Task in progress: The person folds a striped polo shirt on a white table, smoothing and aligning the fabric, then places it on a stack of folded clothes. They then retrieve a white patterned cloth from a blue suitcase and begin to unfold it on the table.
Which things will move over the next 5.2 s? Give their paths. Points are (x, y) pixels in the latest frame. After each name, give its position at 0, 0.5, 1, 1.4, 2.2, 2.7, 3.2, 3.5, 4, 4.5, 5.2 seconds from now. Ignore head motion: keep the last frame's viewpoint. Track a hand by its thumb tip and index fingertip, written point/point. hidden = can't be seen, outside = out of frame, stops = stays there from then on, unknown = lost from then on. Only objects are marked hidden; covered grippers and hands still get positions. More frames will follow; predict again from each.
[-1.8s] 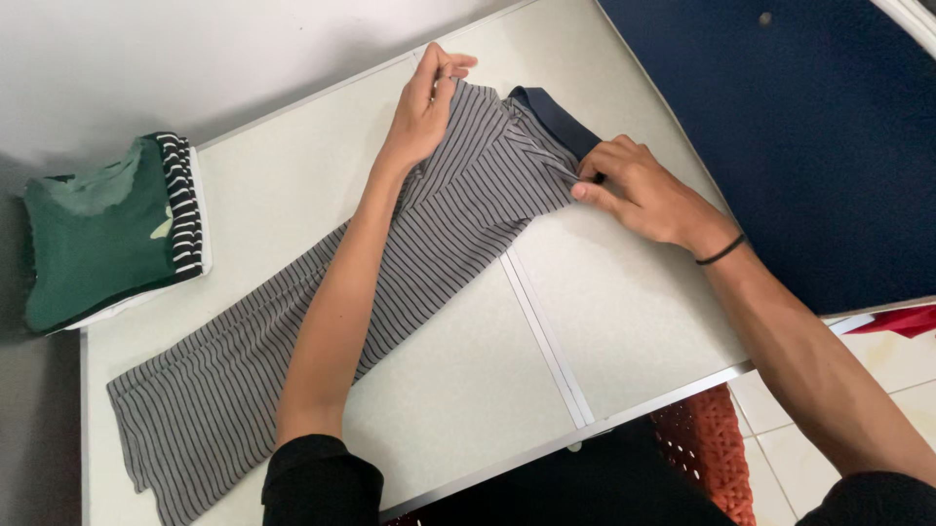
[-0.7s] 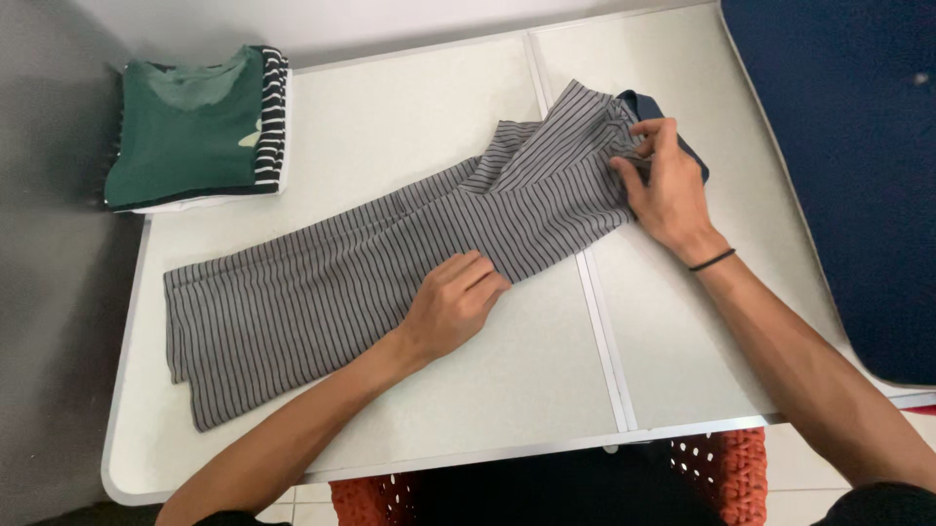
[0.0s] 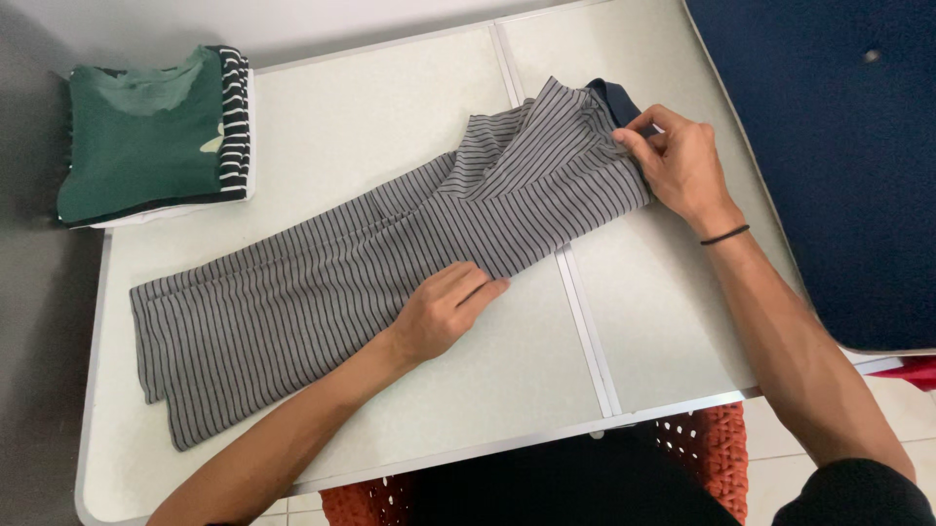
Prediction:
gray striped polo shirt: (402, 260) (406, 266) (425, 259) (405, 256) (391, 261) (395, 264) (430, 241) (430, 241) (430, 241) (424, 257) (430, 238)
left hand: (494, 299)/(498, 282) (508, 316)/(497, 301) (492, 282)/(482, 242) (472, 283)/(459, 221) (215, 269)/(206, 282) (134, 322)/(107, 332) (198, 318)/(159, 297) (263, 359)/(177, 315) (267, 354)/(179, 296) (558, 135)/(572, 75) (534, 125)/(529, 76)
right hand: (619, 138)/(630, 137) (635, 203)/(644, 175) (654, 125)/(664, 124) (585, 170)/(597, 134) (384, 248)/(374, 212) (372, 286)/(359, 203) (359, 328)/(327, 275) (373, 325)/(350, 253) (518, 180)/(551, 91) (609, 187)/(623, 169) (614, 175)/(632, 165)

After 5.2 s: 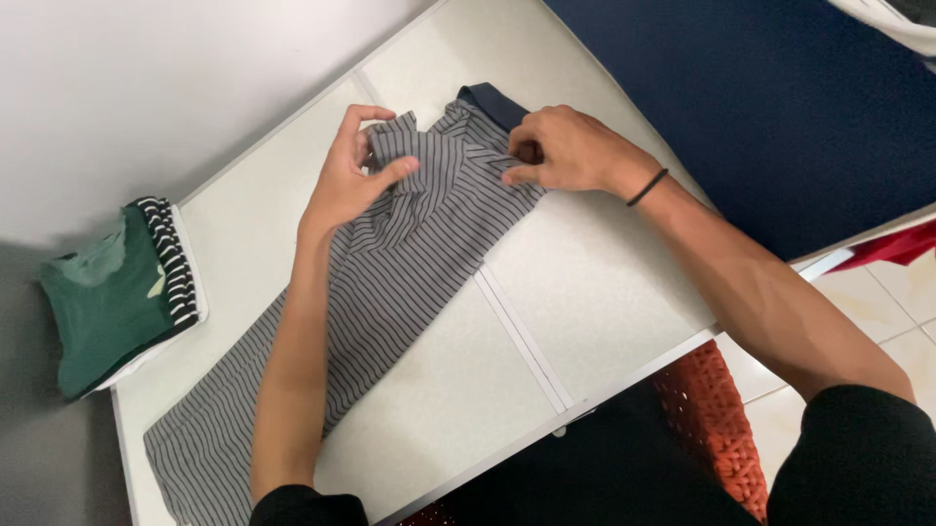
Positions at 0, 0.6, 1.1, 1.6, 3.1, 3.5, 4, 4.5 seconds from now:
gray striped polo shirt: (358, 300) (369, 294) (363, 308) (340, 318) (347, 315) (353, 305) stops
left hand: (412, 164)/(391, 120) (330, 273)/(341, 254) (339, 327)/(354, 310) (319, 242)/(316, 234) (299, 263)/(284, 259) (297, 256)/(290, 250) (306, 265)/(297, 249) (323, 286)/(311, 301)
right hand: (504, 183)/(522, 165) (531, 183)/(526, 171) (546, 194)/(547, 194) (391, 219)/(403, 206) (382, 366)/(384, 348) (352, 327)/(333, 284) (381, 254)/(363, 237) (402, 269)/(379, 272)

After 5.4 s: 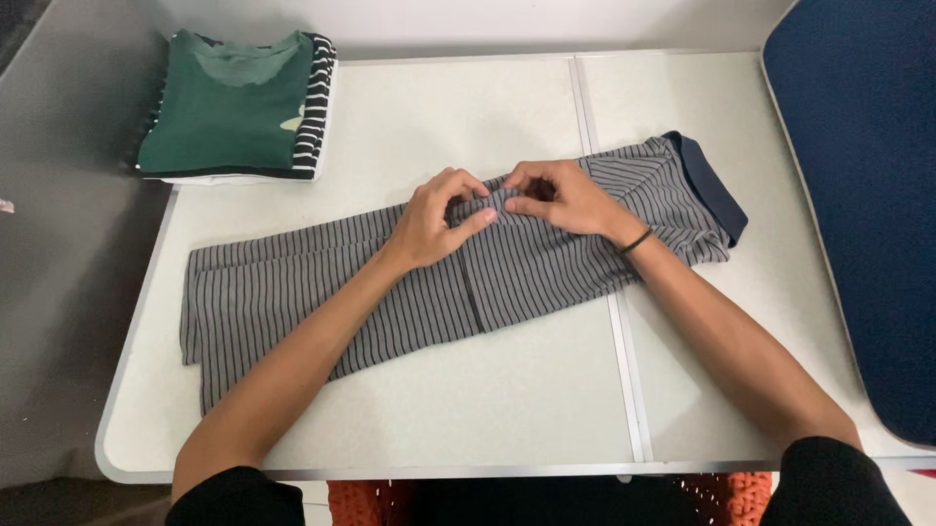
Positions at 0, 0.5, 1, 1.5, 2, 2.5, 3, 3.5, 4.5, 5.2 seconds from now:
left hand: (490, 207)/(481, 193) (475, 202)/(467, 173) (496, 234)/(500, 201) (494, 238)/(496, 196) (496, 237)/(495, 199) (436, 174)/(436, 182) (499, 254)/(487, 206) (519, 321)/(490, 211) (449, 301)/(416, 211) (317, 256)/(293, 215)
right hand: (506, 206)/(505, 196) (500, 193)/(511, 169) (496, 301)/(505, 224) (527, 291)/(573, 207) (648, 274)/(727, 225) (474, 302)/(474, 231) (485, 303)/(488, 231) (594, 210)/(633, 150) (505, 269)/(513, 195) (341, 332)/(339, 241)

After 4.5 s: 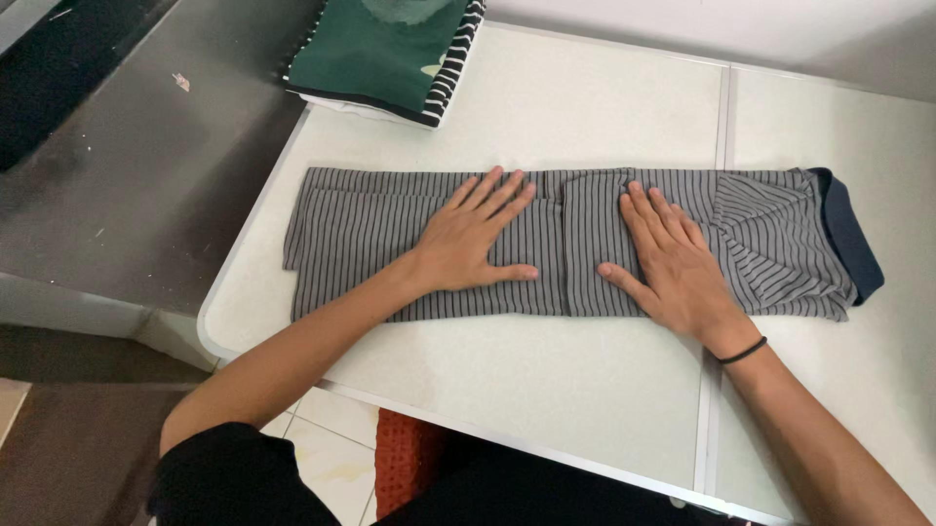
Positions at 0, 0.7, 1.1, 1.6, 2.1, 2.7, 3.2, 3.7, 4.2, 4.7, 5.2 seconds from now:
left hand: (536, 281)/(530, 186) (420, 202)/(408, 158) (493, 238)/(461, 173) (359, 292)/(374, 153) (366, 174)/(359, 146) (372, 241)/(351, 229) (315, 176)/(301, 161) (324, 229)/(324, 202) (337, 229)/(337, 214) (334, 212)/(338, 198) (332, 217)/(335, 205)
right hand: (603, 267)/(632, 199) (428, 276)/(451, 192) (440, 265)/(440, 189) (421, 271)/(449, 186) (424, 275)/(448, 189) (423, 277)/(447, 191) (431, 281)/(416, 240) (418, 322)/(427, 299) (397, 333)/(403, 319) (396, 330)/(364, 303) (330, 344)/(311, 265)

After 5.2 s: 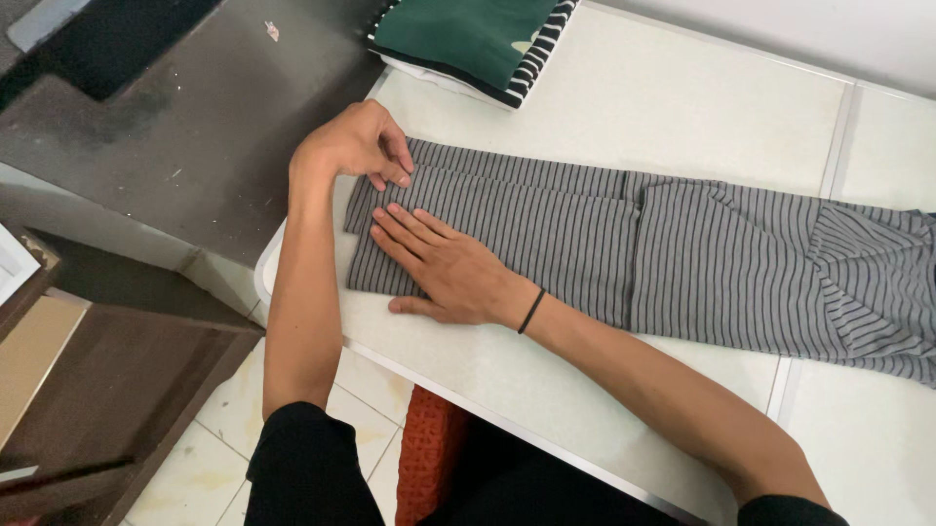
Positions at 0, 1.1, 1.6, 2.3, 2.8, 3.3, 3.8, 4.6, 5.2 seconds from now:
gray striped polo shirt: (641, 253) (649, 247) (630, 249) (671, 252) (821, 289) (756, 280) (740, 274) (749, 269) (752, 280)
left hand: (400, 180)/(404, 168) (409, 174)/(409, 163) (422, 157)/(361, 122) (457, 155)/(447, 117) (732, 152)/(736, 86) (726, 241)/(723, 210) (597, 331)/(583, 316) (592, 312)/(574, 295) (610, 293)/(622, 162)
right hand: (384, 309)/(376, 226) (401, 363)/(377, 274) (600, 220)/(640, 151) (637, 221)/(677, 157) (757, 214)/(734, 185) (727, 267)/(743, 243) (701, 230)/(744, 186) (645, 217)/(687, 168) (646, 224)/(695, 157)

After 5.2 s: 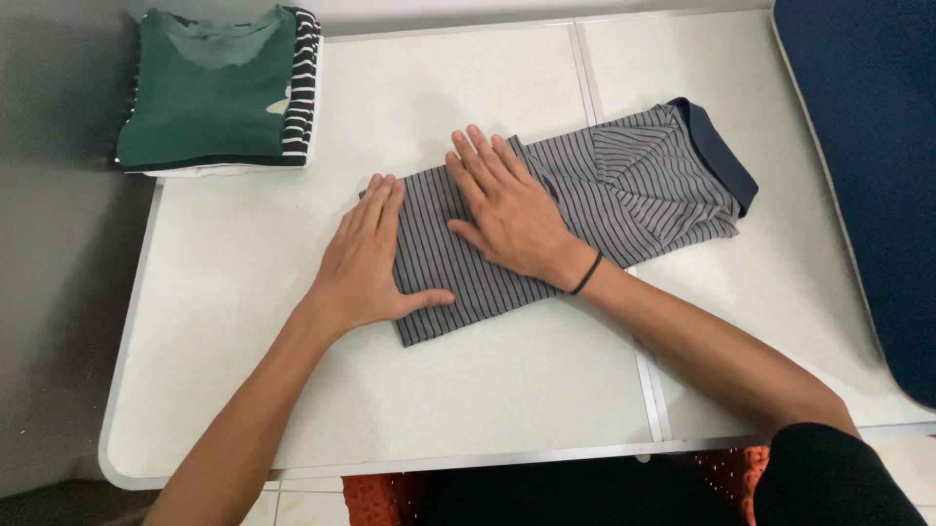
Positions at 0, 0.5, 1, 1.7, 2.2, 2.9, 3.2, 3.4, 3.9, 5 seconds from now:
left hand: (452, 302)/(396, 186) (447, 335)/(388, 195) (450, 338)/(382, 195) (449, 343)/(387, 198) (448, 345)/(385, 199) (448, 342)/(385, 198) (448, 345)/(383, 198) (446, 347)/(381, 200) (446, 335)/(386, 196) (435, 339)/(381, 200)
right hand: (447, 226)/(451, 151) (398, 288)/(414, 198) (462, 234)/(500, 147) (402, 269)/(403, 184) (490, 205)/(534, 126) (414, 281)/(421, 191) (479, 238)/(506, 156) (503, 228)/(547, 146) (418, 329)/(420, 231) (426, 279)/(437, 194)

